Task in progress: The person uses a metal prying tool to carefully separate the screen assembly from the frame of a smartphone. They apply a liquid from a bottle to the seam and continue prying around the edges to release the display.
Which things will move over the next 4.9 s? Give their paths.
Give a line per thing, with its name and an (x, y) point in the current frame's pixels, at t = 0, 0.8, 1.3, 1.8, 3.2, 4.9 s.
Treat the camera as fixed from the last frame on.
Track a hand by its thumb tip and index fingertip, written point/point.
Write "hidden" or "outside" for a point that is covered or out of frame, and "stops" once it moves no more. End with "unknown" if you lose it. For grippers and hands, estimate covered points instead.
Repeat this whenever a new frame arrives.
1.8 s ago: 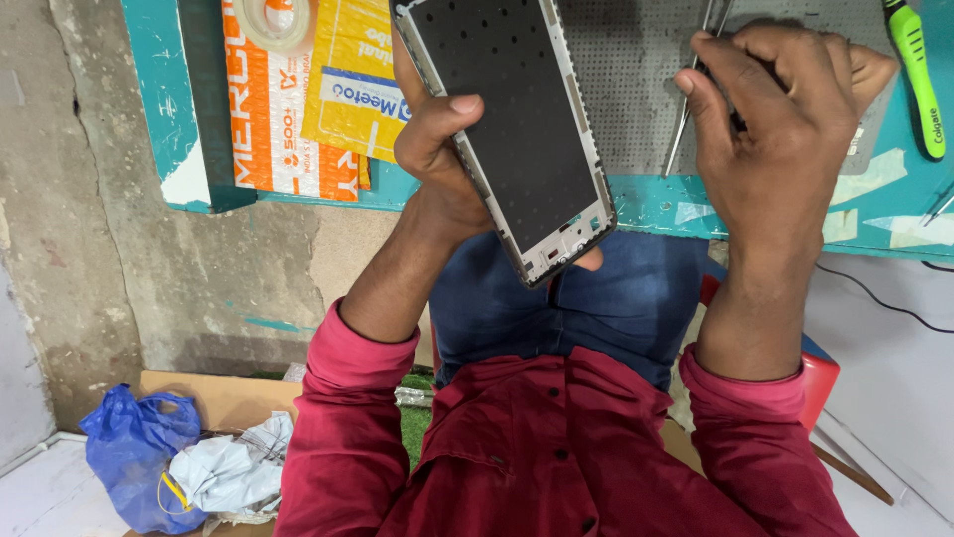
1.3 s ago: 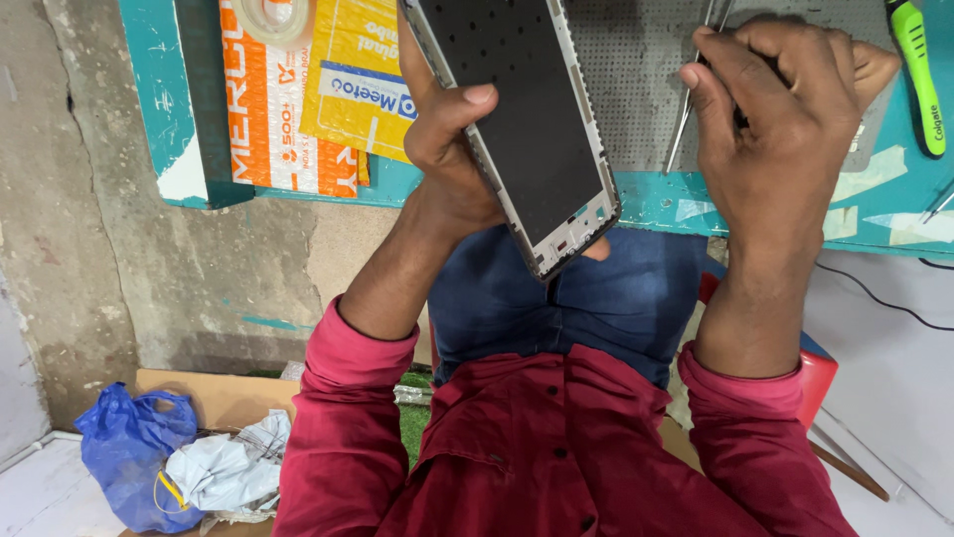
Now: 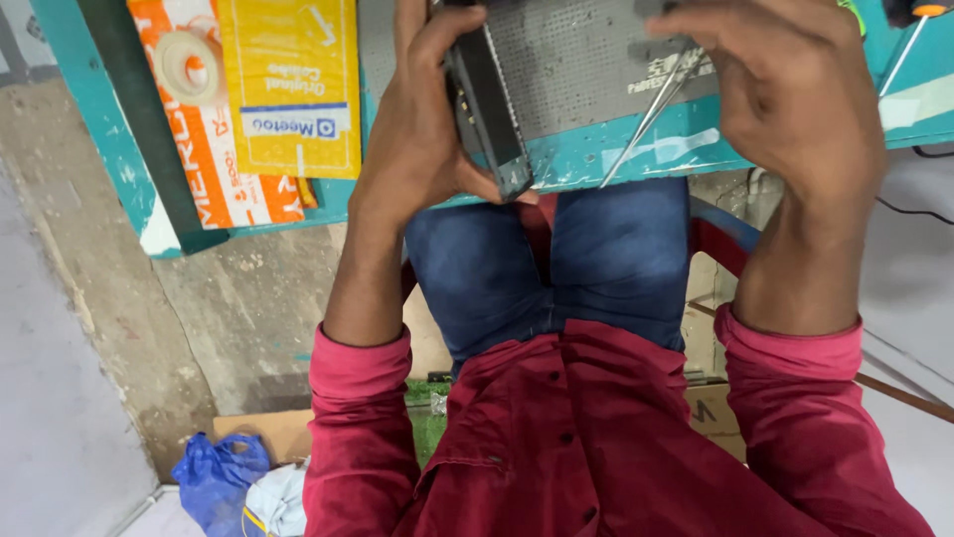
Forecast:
black smartphone frame: (483, 92) (479, 71) (474, 71) (471, 74) (479, 50) (482, 51)
straight metal tweezers: (671, 87) (748, 3) hidden hidden hidden hidden
curved-tip metal tweezers: hidden hidden hidden hidden (608, 34) (546, 55)
left hand: (526, 190)/(463, 21) (530, 181)/(460, 8) (523, 187)/(456, 11) (524, 196)/(457, 9) (527, 155)/outside (513, 131)/outside
right hand: (747, 36)/(673, 17) outside/(752, 0) outside/(756, 3) unknown

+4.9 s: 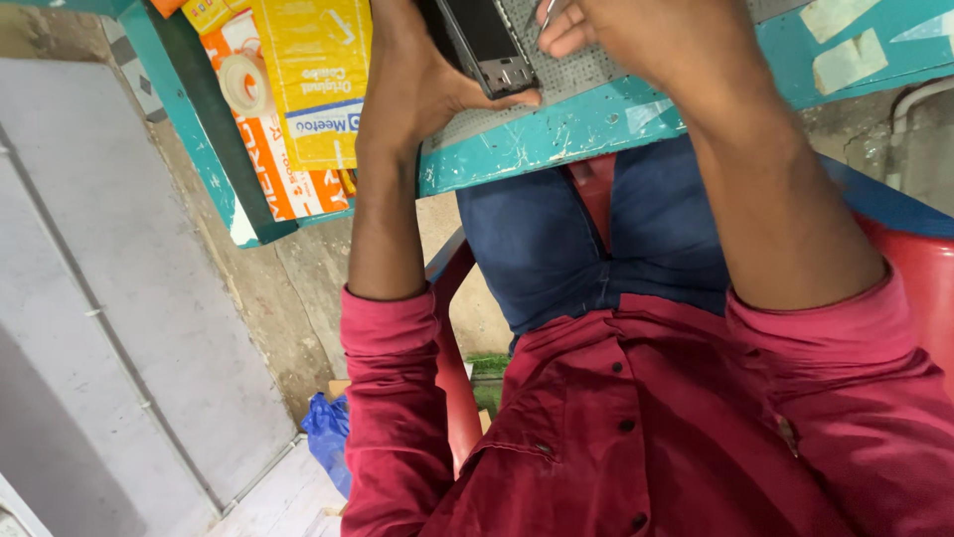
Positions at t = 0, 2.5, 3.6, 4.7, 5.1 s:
curved-tip metal tweezers: (549, 12) hidden (574, 24) (580, 39) (576, 36)

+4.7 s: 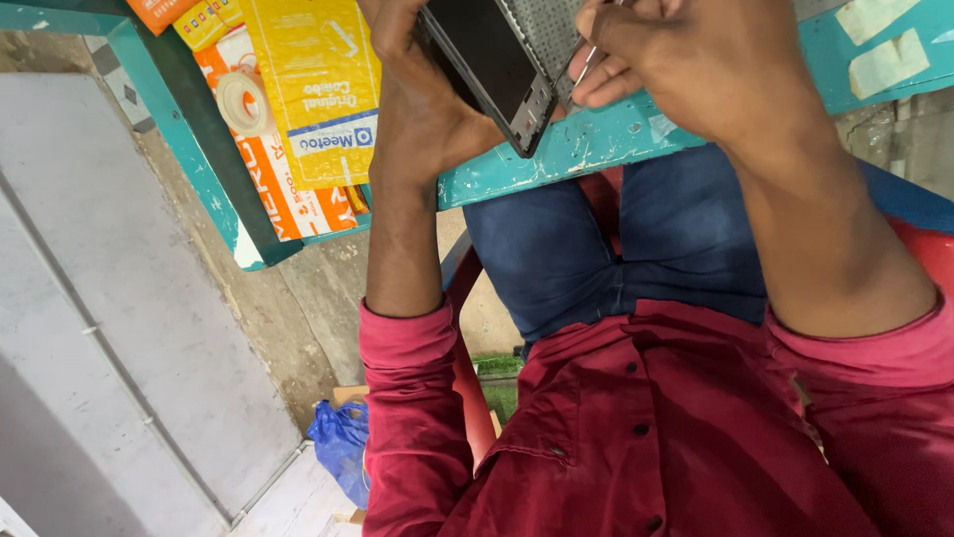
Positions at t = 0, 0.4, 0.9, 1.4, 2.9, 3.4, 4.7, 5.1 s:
right hand: (617, 25)/(608, 40) (614, 19)/(589, 31) (610, 27)/(593, 38) (610, 11)/(587, 29) stops

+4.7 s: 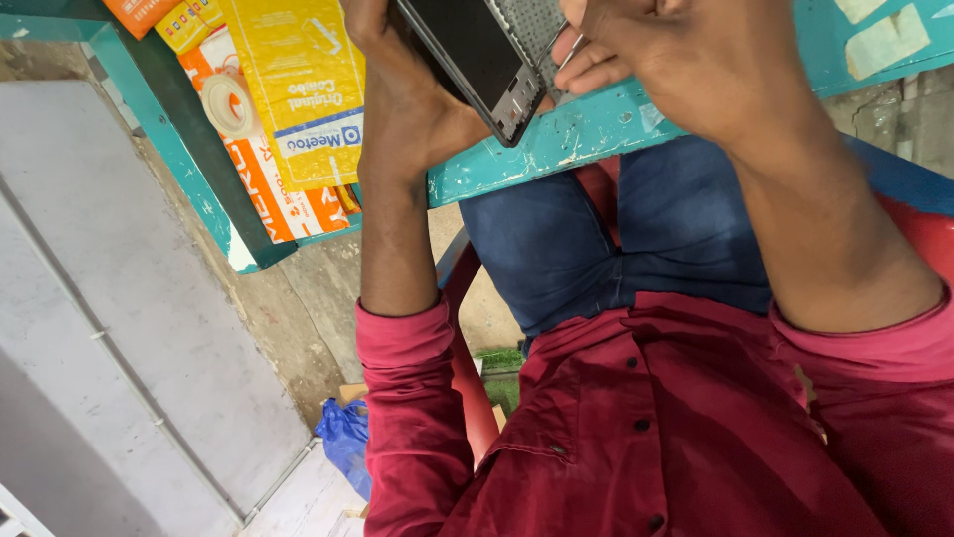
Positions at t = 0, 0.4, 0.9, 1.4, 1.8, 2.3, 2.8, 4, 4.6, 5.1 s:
black smartphone frame: (470, 42) (479, 36) (479, 34) (477, 35) (480, 34) (478, 31) (477, 33) (445, 37) (433, 87) (393, 64)
curved-tip metal tweezers: (580, 39) (580, 43) (582, 44) (577, 44) (574, 37) (565, 23) (593, 32) outside (618, 17) outside
left hand: (544, 94)/outside (543, 107)/outside (545, 109)/outside (548, 109)/outside (548, 108)/outside (548, 104)/outside (552, 103)/outside (507, 112)/outside (500, 190)/(314, 91) (482, 125)/(339, 93)
right hand: outside/(573, 20) (587, 1)/(577, 19) (591, 7)/(579, 30) (586, 8)/(580, 30) (582, 6)/(566, 31) outside/(533, 8) (577, 10)/(580, 25) (590, 25)/(585, 18) (583, 28)/(578, 20) outside

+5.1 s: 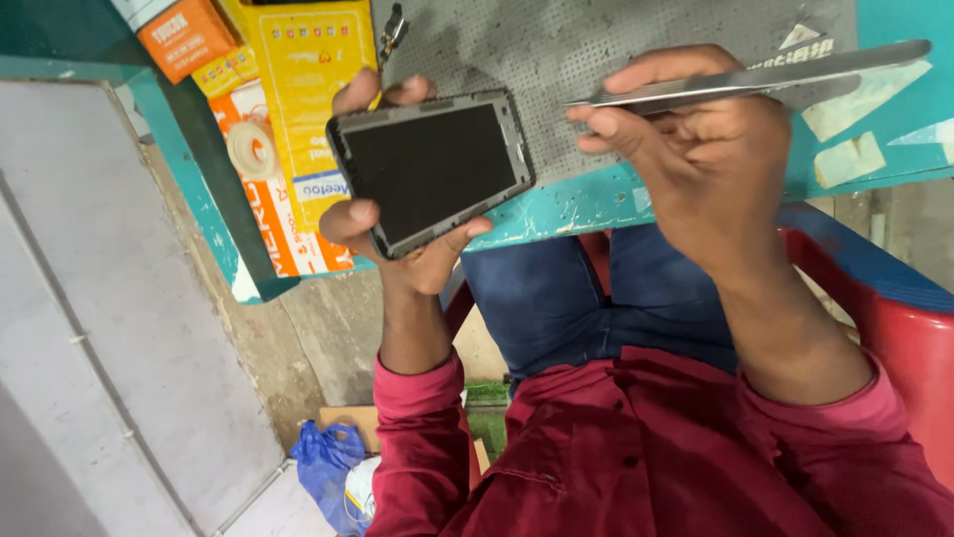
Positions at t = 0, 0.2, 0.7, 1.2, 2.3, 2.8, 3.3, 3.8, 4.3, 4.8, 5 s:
black smartphone frame: (432, 170) (437, 165) (438, 163) (439, 161) (440, 161) (444, 159) (444, 164) (442, 165) (441, 166) (422, 179) (370, 241)
curved-tip metal tweezers: (745, 81) (663, 30) (613, 39) (610, 58) (595, 58) (556, 58) (554, 57) hidden hidden hidden (584, 51)
left hand: (504, 221)/(385, 197) (505, 219)/(384, 196) (489, 223)/(385, 92) (489, 222)/(392, 73) (463, 222)/(399, 77) (413, 215)/(400, 71) (437, 217)/(398, 71) (452, 223)/(399, 76) (447, 222)/(396, 74) (387, 240)/(351, 88) (215, 294)/(279, 139)
right hand: (595, 104)/(616, 80) (561, 72)/(577, 55) (542, 84)/(561, 59) (533, 97)/(560, 75) (538, 99)/(558, 64) (529, 74)/(543, 67) (531, 61)/(527, 71) (544, 52)/(529, 66) (544, 54)/(532, 70) (584, 37)/(618, 72) (592, 70)/(604, 82)

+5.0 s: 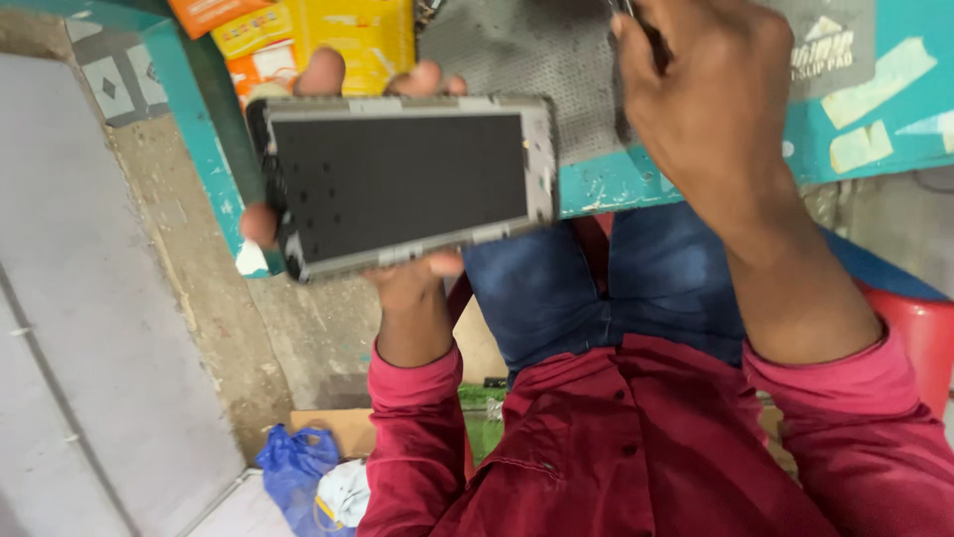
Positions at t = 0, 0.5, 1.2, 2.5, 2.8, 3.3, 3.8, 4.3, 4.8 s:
black smartphone frame: (405, 182) (350, 346) (356, 308) (355, 253) (316, 276) (278, 300) (289, 295) (279, 303) (279, 303)
curved-tip metal tweezers: (623, 9) outside stops
left hand: (238, 228)/(323, 62) (173, 417)/(267, 228) (249, 354)/(328, 171) (194, 212)/(339, 138) (277, 387)/(315, 146) (281, 434)/(291, 157) (292, 415)/(298, 161) (279, 430)/(284, 161) (271, 430)/(285, 170)
right hand: (633, 25)/(645, 36) (532, 226)/(537, 205) (536, 235)/(534, 251) (563, 203)/(562, 214) (570, 181)/(571, 185) (647, 44)/(635, 37) (652, 47)/(629, 39) (665, 44)/(633, 40) (662, 35)/(636, 28)

